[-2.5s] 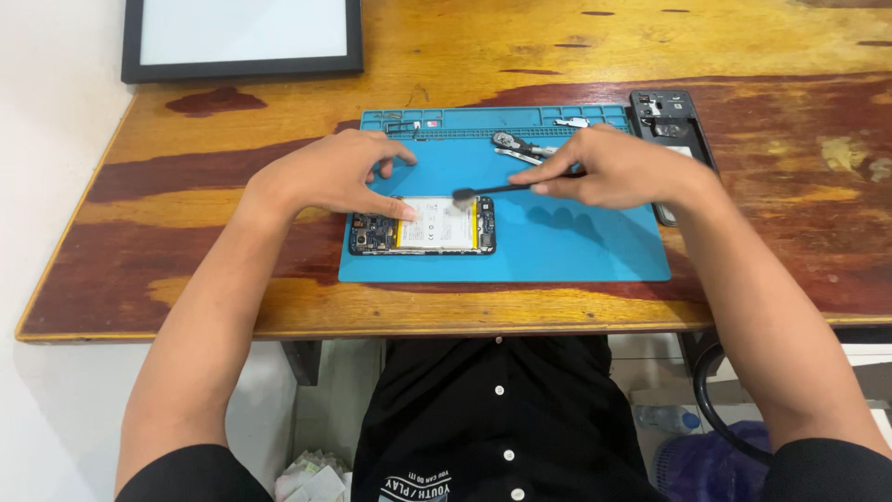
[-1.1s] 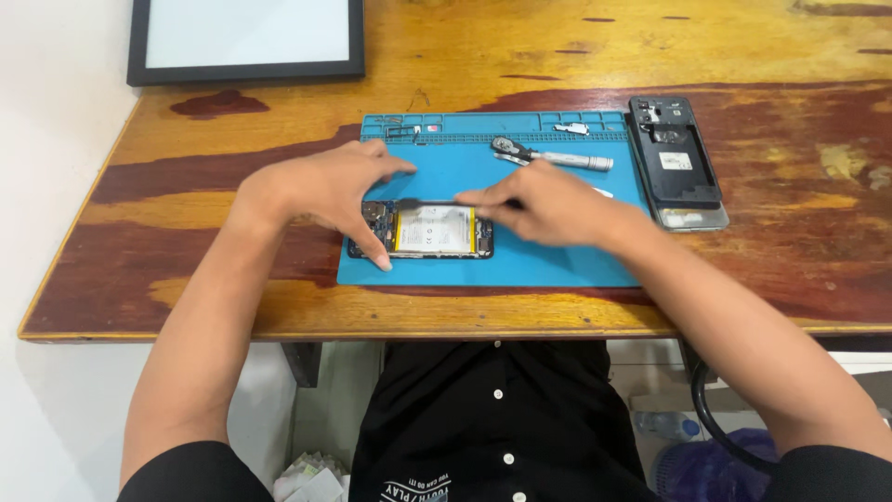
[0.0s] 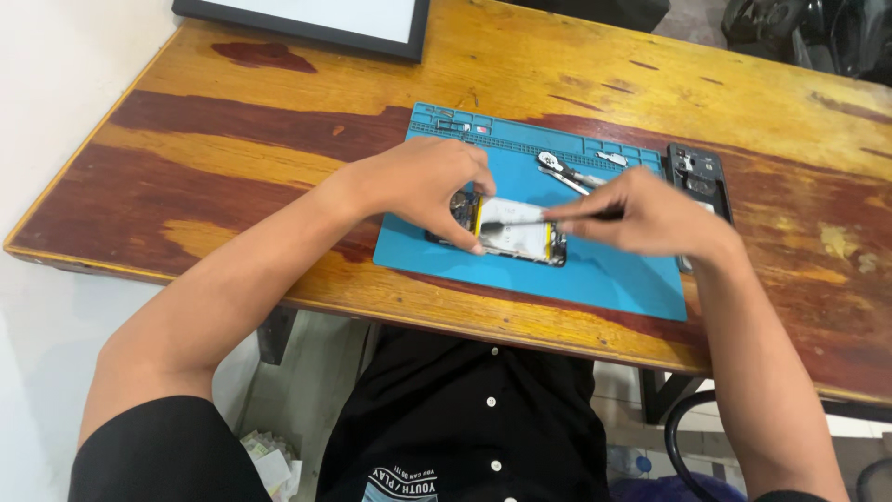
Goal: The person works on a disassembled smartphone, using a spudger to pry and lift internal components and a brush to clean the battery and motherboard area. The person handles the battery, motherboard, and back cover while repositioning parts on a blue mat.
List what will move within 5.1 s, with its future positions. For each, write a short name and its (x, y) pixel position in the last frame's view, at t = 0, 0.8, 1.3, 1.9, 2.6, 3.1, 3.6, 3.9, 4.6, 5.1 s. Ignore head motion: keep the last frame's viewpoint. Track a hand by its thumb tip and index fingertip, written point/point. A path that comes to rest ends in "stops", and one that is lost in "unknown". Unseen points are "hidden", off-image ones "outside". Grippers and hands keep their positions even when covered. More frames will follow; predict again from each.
black cleaning brush: (546, 220) (563, 192) (573, 204) stops
small black and white speaker module: (556, 165) (556, 165) (559, 169) (581, 149) (521, 173) (520, 166) (521, 173) (517, 170) (594, 150) (598, 185)
left hand: (474, 254)/(485, 195) (473, 213)/(478, 164) (475, 210)/(478, 162) (494, 192)/(493, 171) (513, 188)/(516, 159) (521, 189)/(516, 151) (514, 164)/(521, 163) (509, 152)/(510, 166) (479, 156)/(479, 147) (447, 103)/(439, 103)
right hand: (569, 236)/(548, 219) (566, 209)/(573, 195) (561, 176)/(569, 169) (589, 144)/(589, 144) (548, 173)/(531, 149) (542, 179)/(532, 166) (537, 179)/(525, 171) (538, 177)/(526, 167) (623, 150)/(610, 134) (616, 180)/(615, 173)

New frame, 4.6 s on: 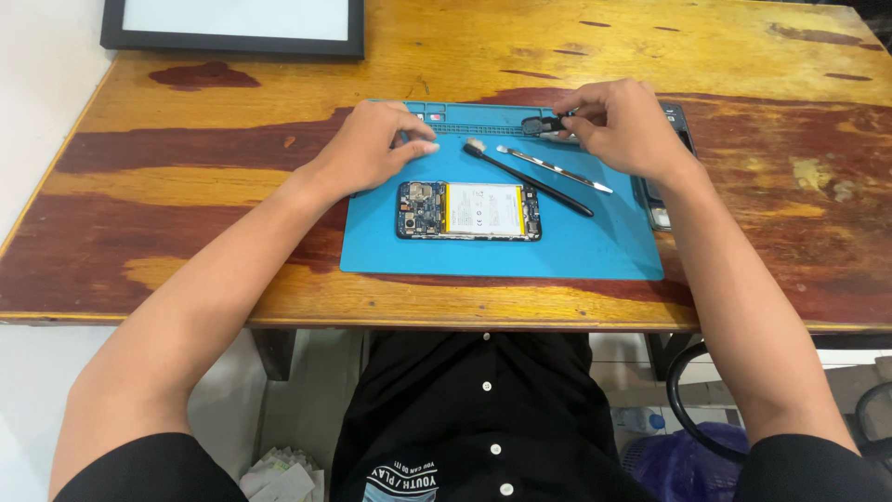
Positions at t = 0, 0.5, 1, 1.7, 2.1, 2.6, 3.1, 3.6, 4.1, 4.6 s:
opened smartphone with white battery: (468, 211) (468, 211) (468, 211) (469, 217) (470, 219) (467, 243) (464, 242) (453, 234) stops
small black and white speaker module: (545, 125) (558, 156) stops
small silver metal plate: hidden (566, 127) (566, 127) (566, 127) (569, 131) (567, 130) (570, 118) (510, 201) stops
left hand: (433, 148)/(433, 139) (390, 99)/(384, 100) (425, 156)/(423, 142) (439, 253)/(441, 183) (442, 258)/(443, 191) (441, 277)/(451, 202) (462, 277)/(486, 202) (463, 259)/(461, 186) stops
right hand: (576, 121)/(562, 107) (575, 151)/(573, 145) (569, 153)/(570, 145) (577, 152)/(580, 139) (584, 127)/(580, 120) (575, 135)/(575, 121) (577, 121)/(577, 114) (523, 207)/(494, 183) (508, 211)/(493, 193) (513, 204)/(499, 191)

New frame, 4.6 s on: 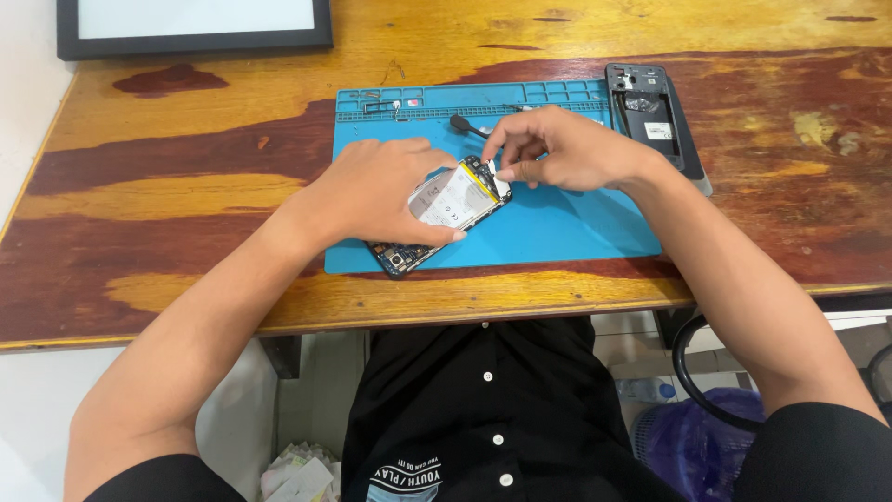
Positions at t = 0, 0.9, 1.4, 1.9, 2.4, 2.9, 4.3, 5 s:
opened smartphone with white battery: (440, 216) (436, 216) (437, 226) (451, 244) (450, 242) (455, 241) (459, 243) (455, 234)
small silver metal plate: (498, 179) (492, 185) (498, 212) (500, 225) (502, 238) (504, 251) (505, 250) (500, 235)
left hand: (454, 240)/(448, 169) (452, 242)/(450, 169) (433, 258)/(466, 203) (480, 297)/(517, 252) (484, 280)/(510, 252) (486, 272)/(502, 254) (500, 233)/(498, 223) (493, 273)/(499, 243)
right hand: (502, 177)/(486, 164) (497, 192)/(479, 173) (497, 202)/(477, 171) (504, 191)/(490, 185) (504, 192)/(489, 186) (498, 202)/(486, 186) stops

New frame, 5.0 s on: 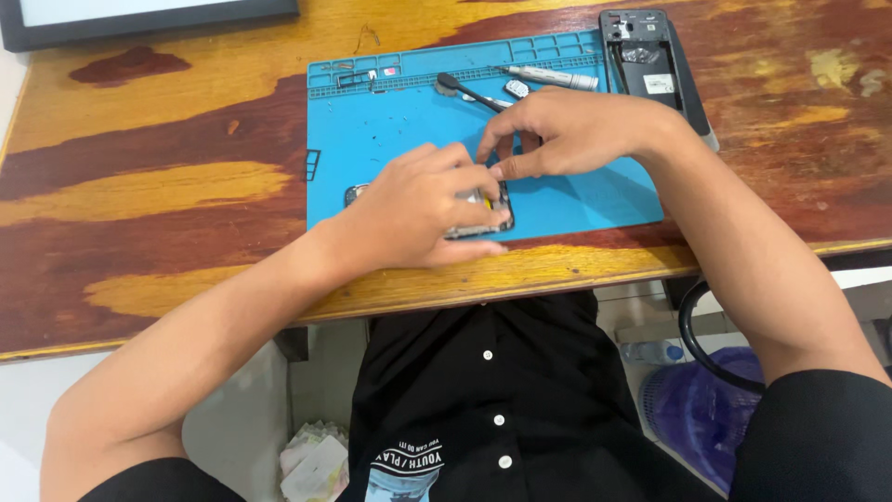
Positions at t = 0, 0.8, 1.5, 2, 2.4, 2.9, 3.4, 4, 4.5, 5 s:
left hand: (493, 256)/(498, 223) (492, 252)/(498, 223) (490, 251)/(503, 223) (489, 256)/(502, 227) (490, 254)/(499, 226) (492, 253)/(499, 225) (493, 254)/(490, 209) (495, 258)/(492, 215) (492, 259)/(496, 211) (459, 171)/(459, 121)
right hand: (499, 178)/(482, 163) (496, 177)/(480, 163) (508, 184)/(480, 164) (502, 210)/(492, 172) (502, 210)/(488, 160) (516, 211)/(484, 167) (513, 227)/(492, 164) (515, 229)/(494, 165) (523, 184)/(508, 147) (558, 83)/(557, 71)

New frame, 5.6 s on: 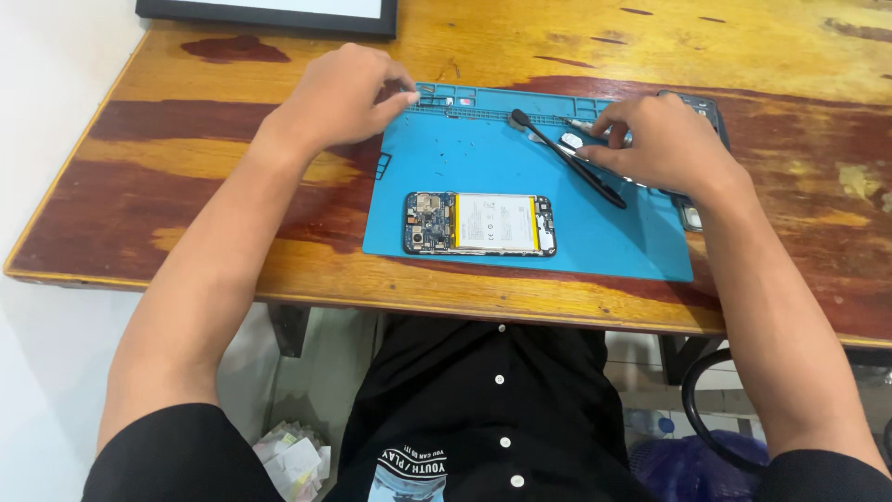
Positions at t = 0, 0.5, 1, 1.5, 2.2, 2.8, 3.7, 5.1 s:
black phone midframe: (704, 132) (704, 132) (700, 144) (696, 142) (672, 90) (467, 210) stops
left hand: (414, 100)/(408, 93) (410, 122)/(407, 105) (420, 212)/(438, 99) (424, 220)/(438, 112) (445, 149)/(440, 97) (439, 213)/(448, 161) (439, 203)/(430, 180) (431, 202)/(425, 187)
right hand: (587, 158)/(601, 136) (620, 131)/(617, 118) (664, 121)/(693, 99) (658, 143)/(720, 135) (661, 124)/(725, 40) (495, 262)/(466, 157) (492, 267)/(449, 178) (488, 268)/(451, 183)

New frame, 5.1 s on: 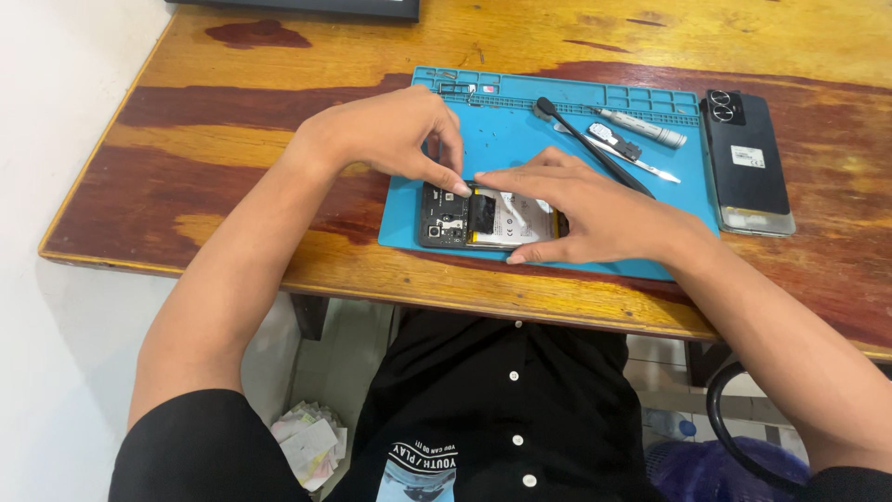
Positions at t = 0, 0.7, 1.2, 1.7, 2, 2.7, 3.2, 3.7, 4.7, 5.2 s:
left hand: (457, 198)/(451, 181) (456, 202)/(443, 179) (457, 202)/(441, 180) (459, 201)/(440, 180) (459, 200)/(440, 180) (459, 202)/(440, 181) (455, 205)/(438, 180) (446, 232)/(446, 182) (458, 227)/(448, 186) (457, 229)/(448, 185)
right hand: (514, 268)/(478, 178) (515, 269)/(478, 184) (515, 272)/(478, 183) (516, 270)/(478, 182) (514, 272)/(478, 182) (513, 268)/(476, 187) (514, 270)/(479, 190) (523, 264)/(494, 186) (519, 275)/(494, 192) (513, 272)/(498, 184)

